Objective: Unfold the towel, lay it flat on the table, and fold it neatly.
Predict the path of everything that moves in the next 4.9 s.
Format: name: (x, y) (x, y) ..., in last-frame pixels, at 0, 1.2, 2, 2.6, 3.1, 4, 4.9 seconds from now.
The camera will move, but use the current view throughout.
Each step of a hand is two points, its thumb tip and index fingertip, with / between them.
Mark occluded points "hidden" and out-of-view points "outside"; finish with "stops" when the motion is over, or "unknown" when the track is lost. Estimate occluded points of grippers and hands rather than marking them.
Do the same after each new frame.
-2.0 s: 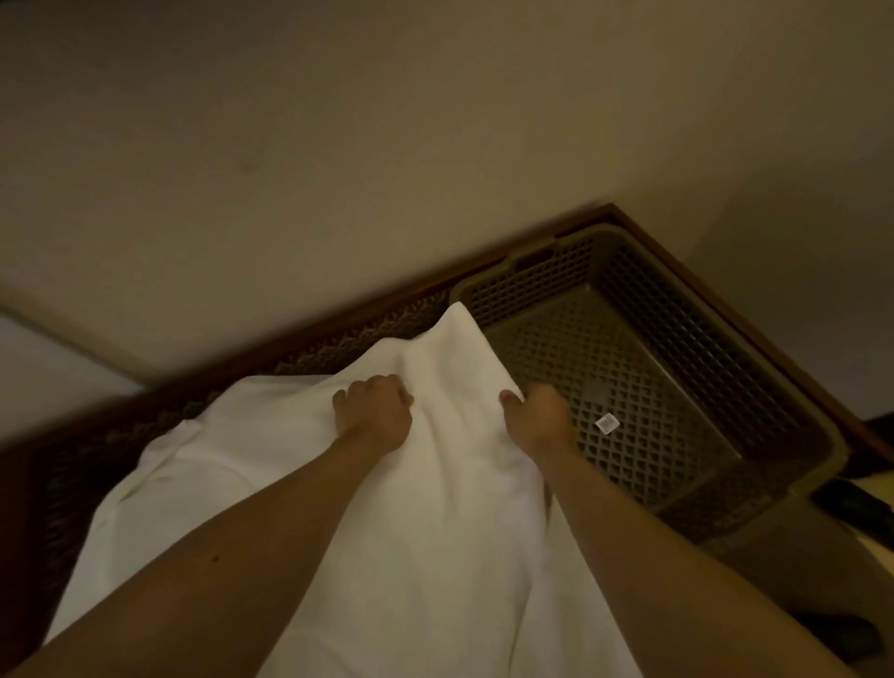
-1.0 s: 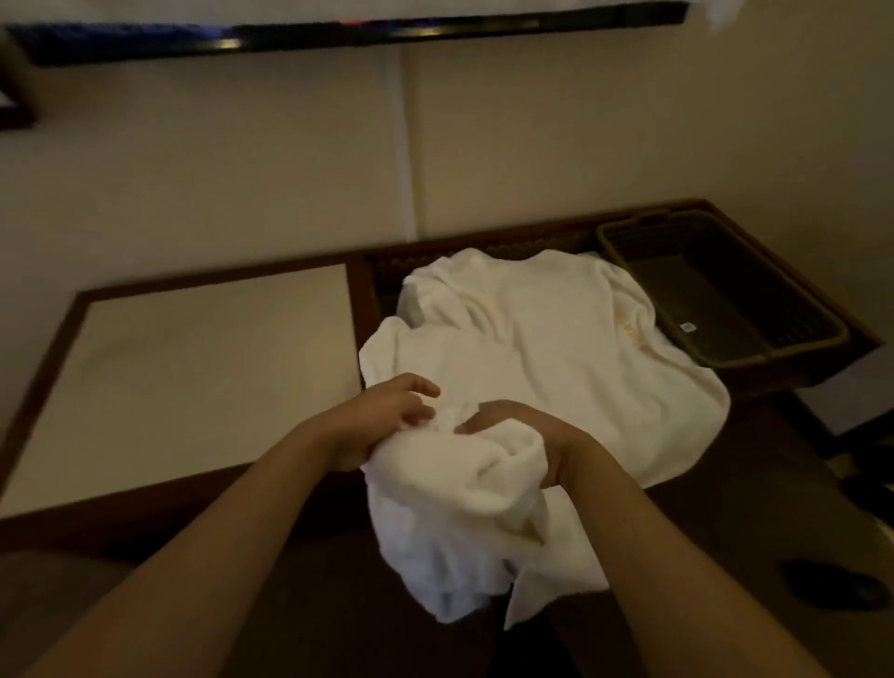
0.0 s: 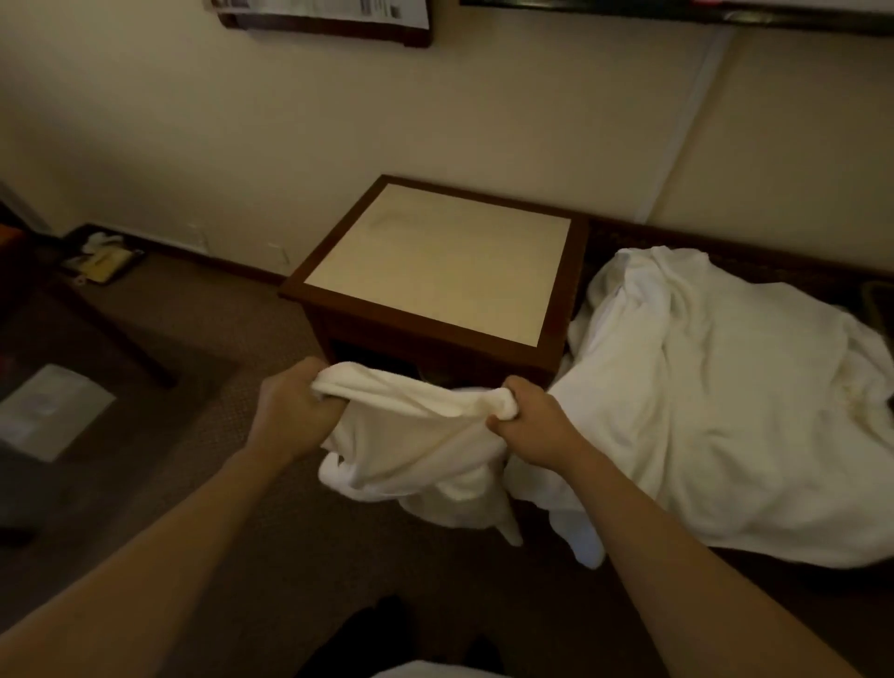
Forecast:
white towel: (419, 445) (428, 402) (358, 444) (378, 470) (420, 447) (392, 473) (417, 479)
left hand: (343, 388)/(335, 387) (394, 452)/(405, 457) (431, 360)/(434, 353) (380, 420)/(357, 422) (353, 425)/(352, 432) (429, 405)/(442, 410) (421, 396)/(432, 401)
right hand: (486, 419)/(498, 408) (468, 299)/(465, 294) (420, 380)/(410, 373) (445, 409)/(476, 333) (497, 354)/(495, 338) (469, 402)/(522, 351) (485, 417)/(477, 408)

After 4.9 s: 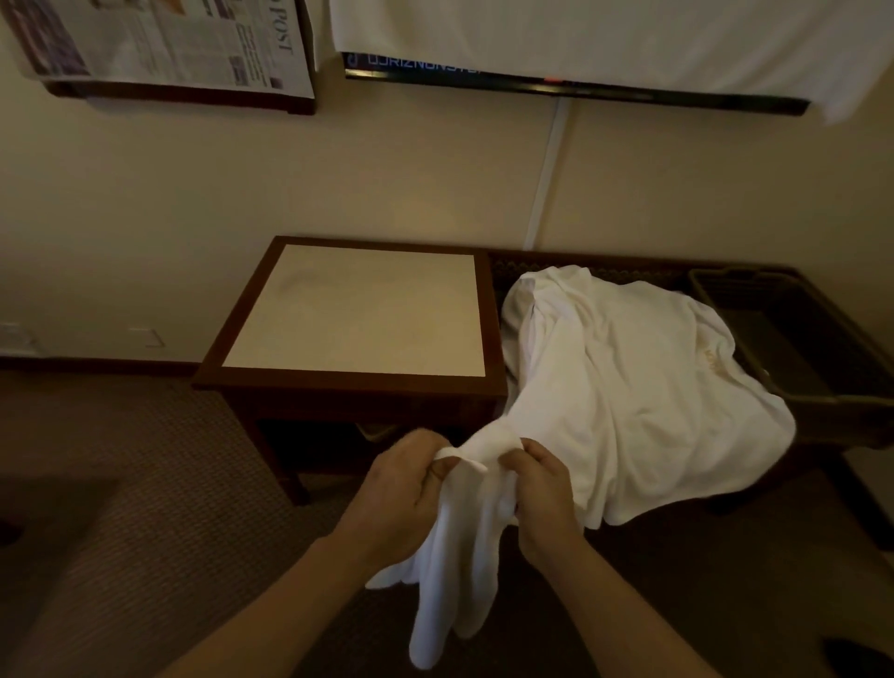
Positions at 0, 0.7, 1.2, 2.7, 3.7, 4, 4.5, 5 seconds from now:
white towel: (461, 538) (447, 595) (431, 580) (449, 521) (419, 536) (424, 529) (433, 518) (345, 499)
left hand: (447, 454)/(455, 456) (449, 463)/(455, 468) (433, 454)/(435, 463) (425, 499)/(433, 492) (427, 466)/(428, 436) (374, 495)/(372, 491) (358, 430)/(363, 418) (264, 414)/(259, 415)
right hand: (497, 456)/(489, 449) (465, 474)/(444, 480) (438, 473)/(415, 480) (475, 416)/(468, 413) (453, 450)/(452, 448) (467, 439)/(461, 426) (466, 411)/(492, 385) (527, 422)/(530, 410)

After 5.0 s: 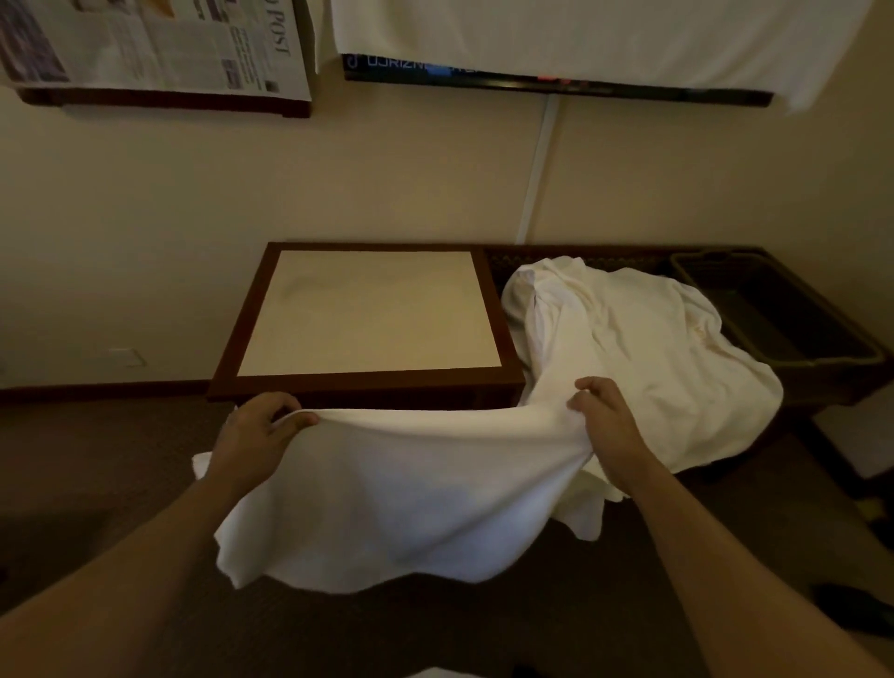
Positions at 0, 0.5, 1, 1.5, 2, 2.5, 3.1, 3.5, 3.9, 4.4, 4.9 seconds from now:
white towel: (405, 489) (391, 479) (405, 469) (394, 465) (399, 376) (406, 306) (394, 296) (390, 293) (379, 311) (387, 294) (390, 307)
left hand: (310, 415)/(305, 416) (278, 441)/(276, 428) (300, 444)/(296, 448) (280, 406)/(275, 410) (318, 315)/(306, 323) (366, 236)/(350, 240) (365, 237)/(357, 245) (319, 239)/(308, 251) (285, 234)/(266, 240) (315, 311)/(292, 304) (253, 335)/(247, 349)
right hand: (573, 399)/(572, 388) (538, 343)/(529, 333) (529, 322)/(520, 312) (557, 378)/(548, 372) (544, 318)/(536, 324) (505, 243)/(506, 250) (442, 235)/(447, 230) (372, 250)/(381, 239) (372, 248)/(385, 239) (329, 344)/(339, 325) (328, 342)/(338, 323)

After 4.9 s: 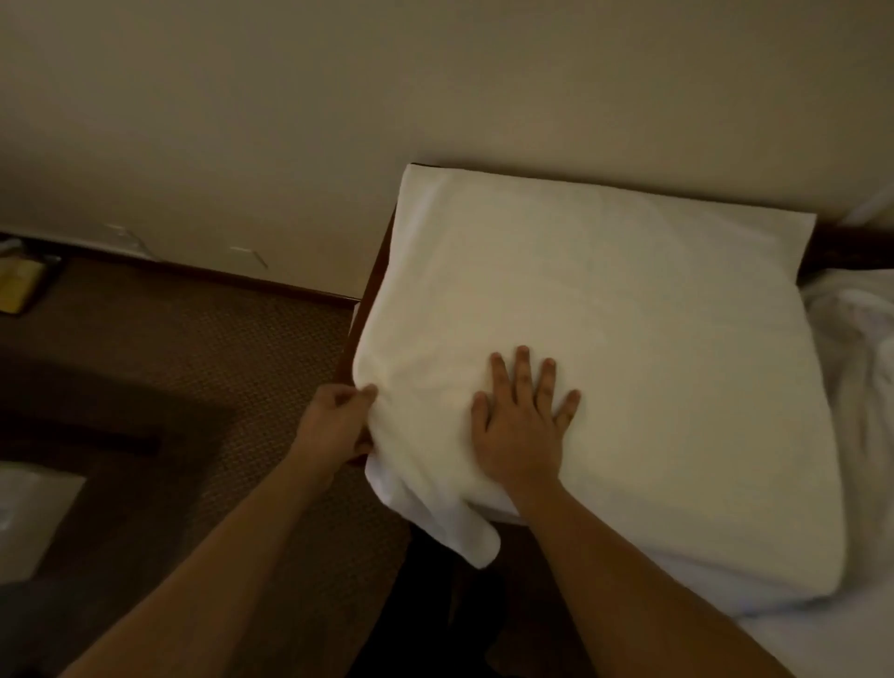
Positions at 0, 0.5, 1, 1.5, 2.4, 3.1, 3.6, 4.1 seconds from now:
white towel: (601, 370) (597, 380) (578, 377) (589, 382) (541, 363) (577, 372) (566, 361) (586, 370)
left hand: (374, 383)/(364, 392) (411, 478)/(392, 472) (269, 469)/(266, 450) (352, 442)/(330, 416) (658, 501)/(655, 450) (776, 551)/(770, 523) (766, 475)/(742, 477) (780, 488)/(788, 491)
right hand: (482, 398)/(501, 360) (483, 397)/(503, 358) (482, 398)/(502, 359) (480, 399)/(498, 358) (778, 533)/(835, 530) (789, 523)/(790, 513) (809, 530)/(815, 518) (838, 565)/(822, 575)

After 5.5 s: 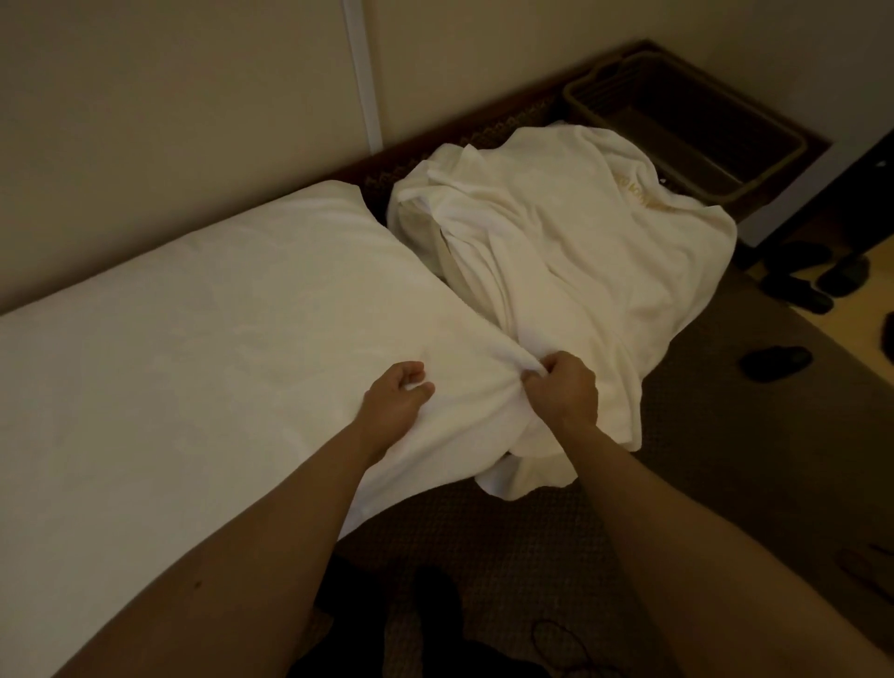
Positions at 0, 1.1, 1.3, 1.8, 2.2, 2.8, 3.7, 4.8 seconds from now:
white towel: (230, 398) (219, 414) (227, 406) (219, 404) (242, 408) (232, 392) (218, 365) (150, 386)
left hand: (429, 382)/(423, 365) (373, 444)/(362, 401) (381, 445)/(366, 401) (376, 447)/(365, 405) (252, 505)/(230, 468) (131, 542)/(79, 523) outside outside
right hand: (526, 373)/(536, 378) (523, 379)/(545, 372) (557, 367)/(587, 356) (459, 367)/(471, 348) (374, 427)/(372, 384) (244, 499)/(243, 448) (55, 344)/(77, 319) outside

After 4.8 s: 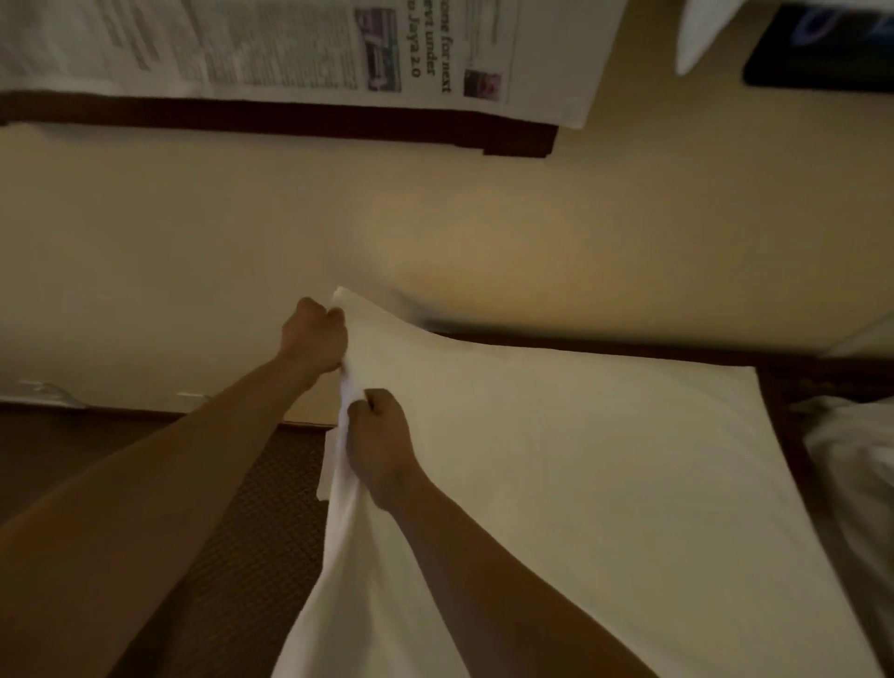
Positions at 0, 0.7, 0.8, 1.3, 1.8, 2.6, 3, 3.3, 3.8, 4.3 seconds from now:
white towel: (566, 538) (696, 541) (685, 534) (667, 510) (673, 501) (658, 499) (656, 499) (654, 494) (654, 497) (635, 495)
left hand: (335, 309)/(327, 322) (812, 378)/(787, 384) (785, 399)/(769, 399) (595, 374)/(571, 349) (579, 358)/(561, 356) (557, 351)/(536, 364) (552, 352)/(534, 364) (555, 354)/(535, 361) (553, 349)/(531, 358) (558, 349)/(532, 344)
right hand: (360, 408)/(351, 416) (794, 467)/(784, 490) (794, 488)/(785, 500) (785, 381)/(776, 393) (776, 371)/(779, 387) (741, 371)/(747, 385) (734, 370)/(744, 372) (727, 372)/(731, 376) (741, 352)/(748, 375) (747, 354)/(733, 358)

